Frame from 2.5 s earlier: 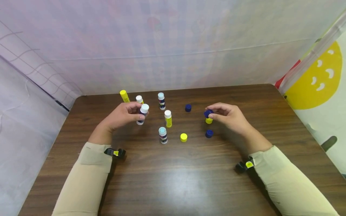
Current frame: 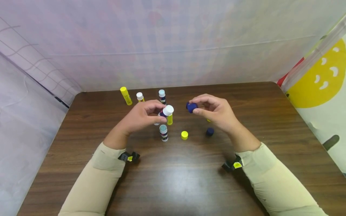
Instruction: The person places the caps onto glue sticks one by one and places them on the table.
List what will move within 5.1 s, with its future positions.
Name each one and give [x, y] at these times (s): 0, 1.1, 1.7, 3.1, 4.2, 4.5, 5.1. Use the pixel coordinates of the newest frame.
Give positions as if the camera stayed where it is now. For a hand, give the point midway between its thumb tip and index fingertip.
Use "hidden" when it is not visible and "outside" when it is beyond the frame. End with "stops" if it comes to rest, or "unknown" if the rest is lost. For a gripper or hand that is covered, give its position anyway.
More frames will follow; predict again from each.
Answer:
navy blue glue stick: [164, 114] [171, 117] [172, 118] [173, 121] [174, 120] [174, 119] [178, 115]
navy blue cap: [192, 107] [186, 113] [185, 114] [183, 118] [183, 118] [184, 116] [188, 112]
left hand: [172, 115] [180, 119] [181, 121] [182, 122] [184, 121] [184, 120] [189, 116]
right hand: [198, 108] [193, 113] [192, 115] [188, 119] [187, 119] [187, 117] [194, 114]

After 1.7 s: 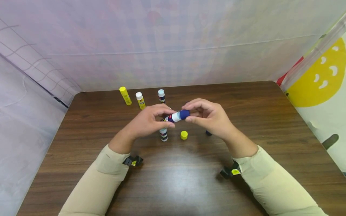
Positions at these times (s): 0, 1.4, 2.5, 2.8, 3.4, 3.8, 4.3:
navy blue glue stick: [171, 118] [173, 121] [173, 120] [174, 119] [178, 115] [177, 110] [170, 102]
navy blue cap: [184, 114] [183, 118] [183, 118] [183, 116] [188, 112] [186, 107] [178, 98]
left hand: [181, 121] [182, 122] [184, 121] [184, 120] [189, 116] [187, 111] [181, 103]
right hand: [191, 115] [187, 119] [187, 119] [186, 117] [193, 113] [202, 110] [208, 108]

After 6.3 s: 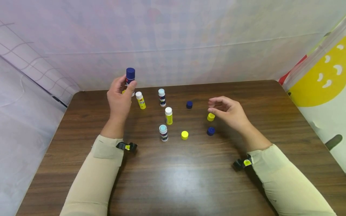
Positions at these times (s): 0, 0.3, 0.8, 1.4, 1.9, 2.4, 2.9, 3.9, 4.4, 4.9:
navy blue glue stick: [131, 85] [126, 83] [116, 85] [114, 88] [115, 92] [116, 94] [118, 96] stops
navy blue cap: [130, 73] [124, 73] [114, 74] [111, 79] [110, 83] [111, 87] [114, 88] [116, 90] stops
left hand: [138, 79] [133, 79] [122, 80] [121, 83] [121, 87] [122, 90] [124, 91] stops
right hand: [213, 106] [213, 107] [213, 107] [214, 108] [214, 108] [214, 111] [213, 114] stops

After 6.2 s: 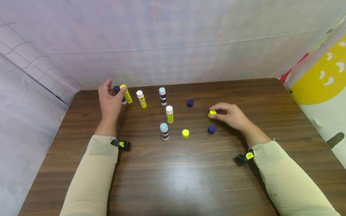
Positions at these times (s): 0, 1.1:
left hand: [125, 84] [144, 88]

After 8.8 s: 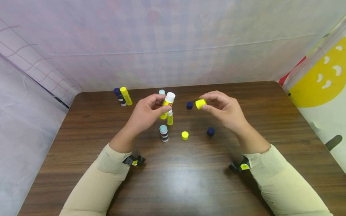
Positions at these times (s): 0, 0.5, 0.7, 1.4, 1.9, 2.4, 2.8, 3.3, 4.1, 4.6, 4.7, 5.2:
yellow glue stick: [167, 106] [173, 111] [175, 114] [179, 119] stops
yellow cap: [201, 104] [197, 107] [196, 108] [194, 111] [192, 114] [190, 117] [190, 118] [190, 117] stops
left hand: [175, 105] [181, 110] [184, 113] [190, 119] stops
right hand: [205, 104] [203, 108] [202, 109] [200, 113] [198, 115] [196, 117] [196, 119] [196, 117] [197, 117] stops

